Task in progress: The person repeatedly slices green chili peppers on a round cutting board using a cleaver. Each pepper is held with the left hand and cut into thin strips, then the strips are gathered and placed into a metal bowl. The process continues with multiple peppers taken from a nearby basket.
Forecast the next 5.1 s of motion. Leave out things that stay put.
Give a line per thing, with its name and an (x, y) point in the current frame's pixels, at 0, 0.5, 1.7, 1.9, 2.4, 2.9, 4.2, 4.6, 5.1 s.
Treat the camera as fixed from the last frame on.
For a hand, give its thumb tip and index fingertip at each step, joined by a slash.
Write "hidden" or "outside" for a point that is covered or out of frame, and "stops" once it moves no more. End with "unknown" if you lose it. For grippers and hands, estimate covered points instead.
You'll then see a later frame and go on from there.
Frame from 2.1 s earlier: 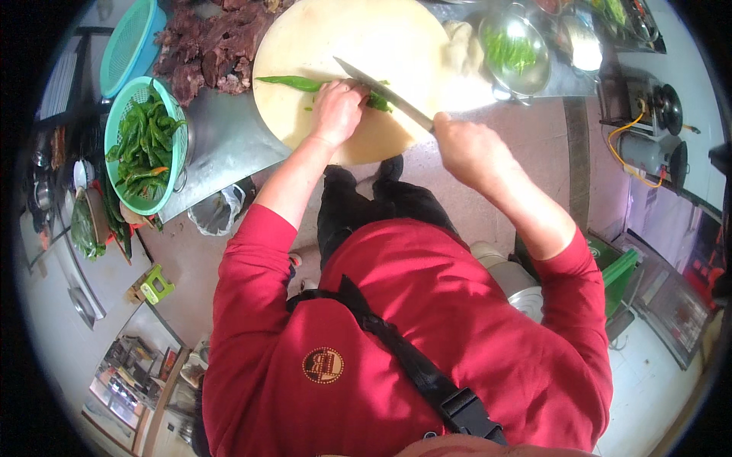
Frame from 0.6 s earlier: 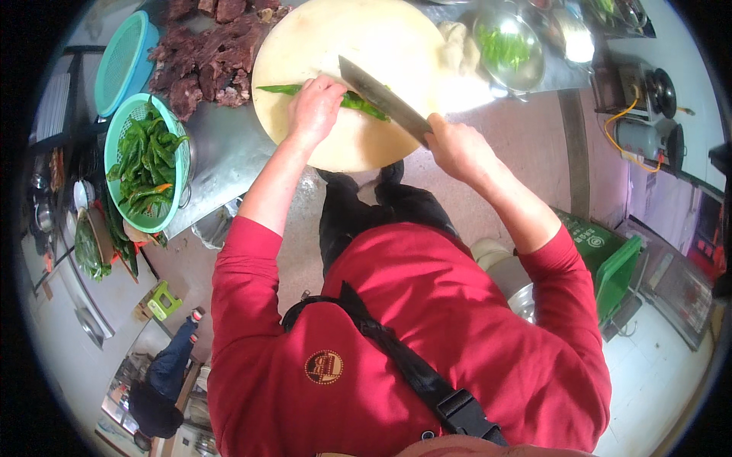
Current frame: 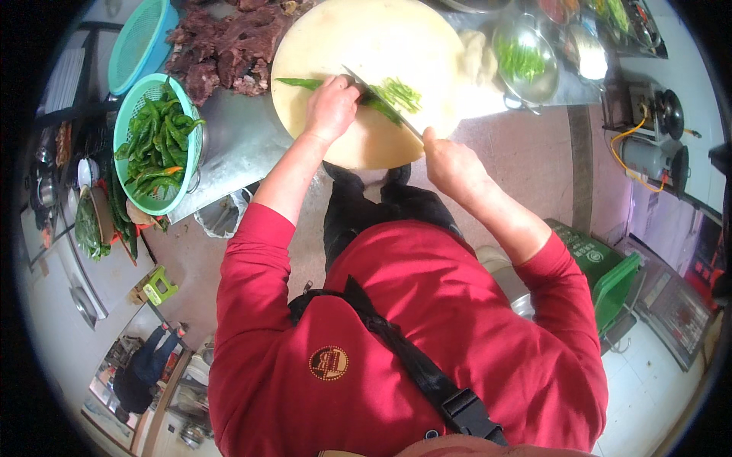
steel cleaver with wooden handle: (392, 112) (386, 109) (378, 104) (374, 105) (368, 105) (358, 99) (372, 99) stops
long straight green chili pepper: (359, 94) (359, 96) (358, 97) (360, 96) (363, 98) (366, 97) (377, 89) stops
left hand: (351, 99)/(359, 92) (347, 98)/(357, 89) (336, 97)/(339, 92) (334, 97)/(337, 92) (329, 98)/(333, 93) (326, 95)/(329, 89) (339, 105)/(343, 98) (338, 104)/(341, 99) (326, 100)/(325, 93)
right hand: (439, 152)/(438, 146) (436, 152)/(435, 147) (428, 147)/(427, 139) (424, 148)/(424, 141) (417, 144)/(417, 138) (406, 138)/(406, 134) (428, 129)/(428, 125) (422, 127)/(421, 123) (419, 125)/(421, 123)

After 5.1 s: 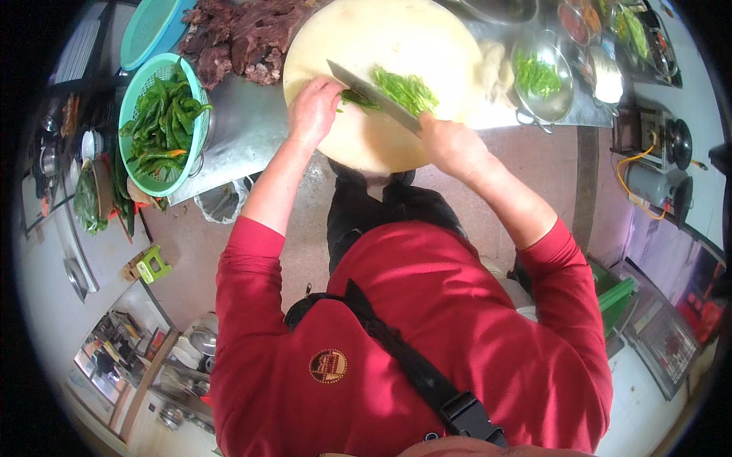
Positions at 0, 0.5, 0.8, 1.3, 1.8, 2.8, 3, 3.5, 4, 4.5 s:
steel cleaver with wooden handle: (382, 101) (381, 106) (375, 106) (364, 104) (362, 103) (438, 122) (448, 122) (561, 174) (428, 89) (415, 80)
long straight green chili pepper: (395, 91) (393, 92) (393, 92) (392, 93) (395, 92) (411, 91) (426, 78) (541, 83) stops
left hand: (338, 97)/(338, 89) (343, 104)/(347, 99) (342, 103)/(346, 99) (332, 105)/(334, 103) (332, 106)/(334, 105) (439, 107)/(424, 74) (453, 94)/(450, 70) (547, 62)/(545, 52) (243, 90)/(243, 80) (154, 118)/(152, 103)
right hand: (429, 132)/(431, 130) (432, 139)/(433, 134) (427, 139)/(429, 134) (417, 138)/(419, 129) (408, 132)/(414, 126) (443, 160)/(442, 159) (447, 160)/(444, 155) (546, 208)/(543, 207) (441, 129)/(445, 134) (427, 119)/(431, 126)

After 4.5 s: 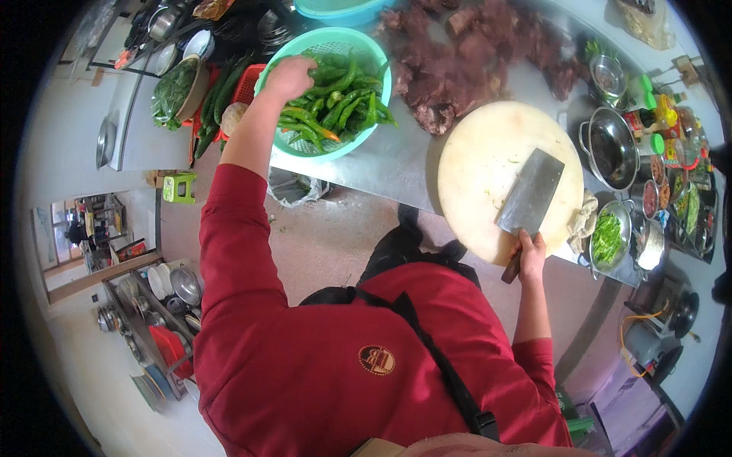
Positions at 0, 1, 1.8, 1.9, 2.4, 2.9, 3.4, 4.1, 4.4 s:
steel cleaver with wooden handle: (530, 197) (532, 199) (532, 198) (531, 197) (552, 213) (553, 218) (550, 216) (538, 206) (544, 208)
green chili pepper with orange tip: hidden (342, 85) (320, 66) (376, 74) (524, 179) (534, 194) (528, 203) (530, 205) (538, 202)
curved green chili pepper: hidden hidden (289, 19) (346, 19) (499, 145) (488, 143) stops
left hand: (308, 79)/(313, 65) (329, 114)/(344, 76) (309, 37)/(307, 28) (362, 43)/(361, 30) (506, 155)/(498, 151) (527, 197)/(539, 191) (519, 196)/(526, 191) (514, 199)/(522, 195) (523, 200)/(527, 196)
right hand: (523, 230)/(522, 237) (524, 231)/(523, 239) (524, 230)/(523, 236) (523, 231)/(521, 234) (548, 250)/(549, 250) (552, 254)/(553, 253) (554, 266)/(555, 263) (539, 255)/(540, 251) (540, 244)/(541, 244)

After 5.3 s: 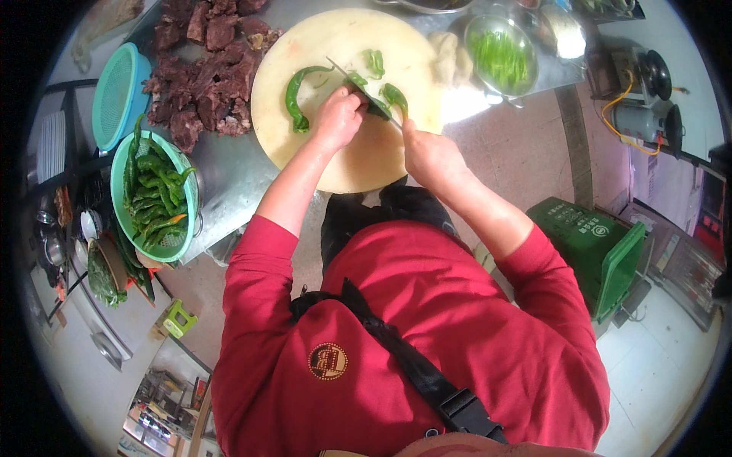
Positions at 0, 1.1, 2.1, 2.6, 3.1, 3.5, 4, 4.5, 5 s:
steel cleaver with wooden handle: (371, 99) (355, 117) (382, 103) (426, 99) (384, 110) (461, 101) (414, 100) (388, 101) (388, 91)
green chili pepper with orange tip: (375, 102) (375, 98) (375, 98) (380, 99) (368, 99) (378, 99) (360, 107) (363, 115) (364, 112)
curved green chili pepper: (292, 94) (349, 126) (354, 126) (355, 131) (355, 131) (355, 131) (351, 112) (357, 121) (359, 117)
left hand: (361, 108)/(367, 99) (332, 126)/(337, 113) (337, 124)/(343, 114) (367, 103)/(373, 98) (356, 107)/(359, 105) (381, 112)/(392, 83) (368, 121)/(348, 89) (370, 127)/(336, 89) (364, 121)/(350, 96)
right hand: (412, 144)/(413, 137) (406, 151)/(408, 146) (424, 148)/(430, 141) (454, 143)/(462, 146) (422, 143)/(426, 142) (471, 151)/(475, 157) (444, 140)/(452, 141) (428, 130)/(435, 129) (433, 129)/(439, 125)

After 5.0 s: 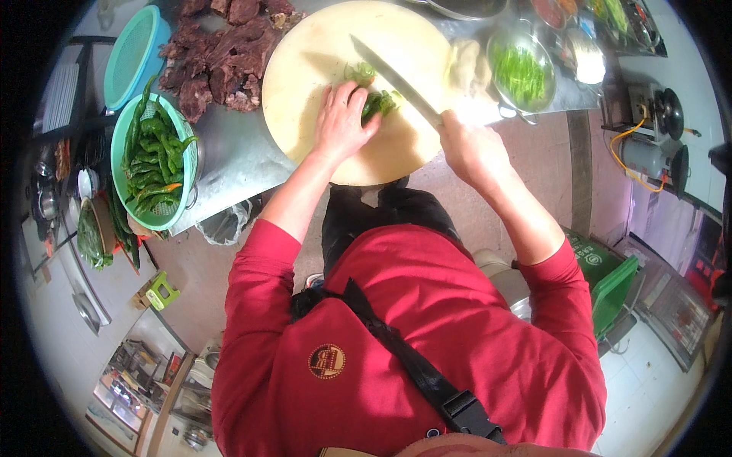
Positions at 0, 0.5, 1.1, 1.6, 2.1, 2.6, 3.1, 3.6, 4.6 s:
steel cleaver with wooden handle: (404, 88) (382, 96) (379, 96) (370, 99) (375, 101) (372, 105) (365, 108) (366, 104) (361, 111)
left hand: (375, 116)/(364, 88) (365, 110)/(368, 95) (368, 126)/(359, 100) (362, 120)/(366, 106) (362, 120)/(363, 108) (361, 126)/(357, 112) (354, 130)/(359, 118) (351, 117)/(352, 105) (348, 127)/(343, 109)
right hand: (443, 132)/(450, 129) (429, 133)/(428, 128) (424, 131)/(425, 128) (420, 132)/(420, 129) (424, 138)/(426, 135) (418, 143)/(420, 137) (414, 141)/(414, 136) (413, 138)/(414, 133) (403, 146)/(404, 142)

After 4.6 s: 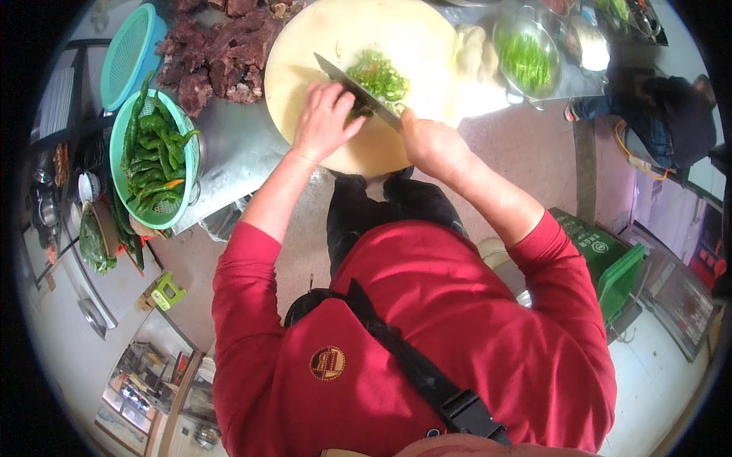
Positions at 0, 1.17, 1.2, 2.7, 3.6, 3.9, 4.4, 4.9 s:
steel cleaver with wooden handle: (367, 98) (360, 104) (360, 104) (351, 118) (343, 129) (356, 113) (376, 90) (361, 95)
left hand: (354, 116)/(348, 97) (349, 119)/(344, 104) (349, 119)/(344, 104) (335, 125)/(338, 117) (328, 139)/(331, 132) (320, 127)/(312, 115) (332, 87)/(331, 83) (329, 93)/(327, 89)
right hand: (412, 133)/(413, 129) (414, 138)/(416, 131) (412, 140)/(413, 133) (413, 147)/(408, 139) (402, 161)/(398, 152) (417, 147)/(419, 142) (429, 120)/(432, 118) (404, 132)/(409, 126)

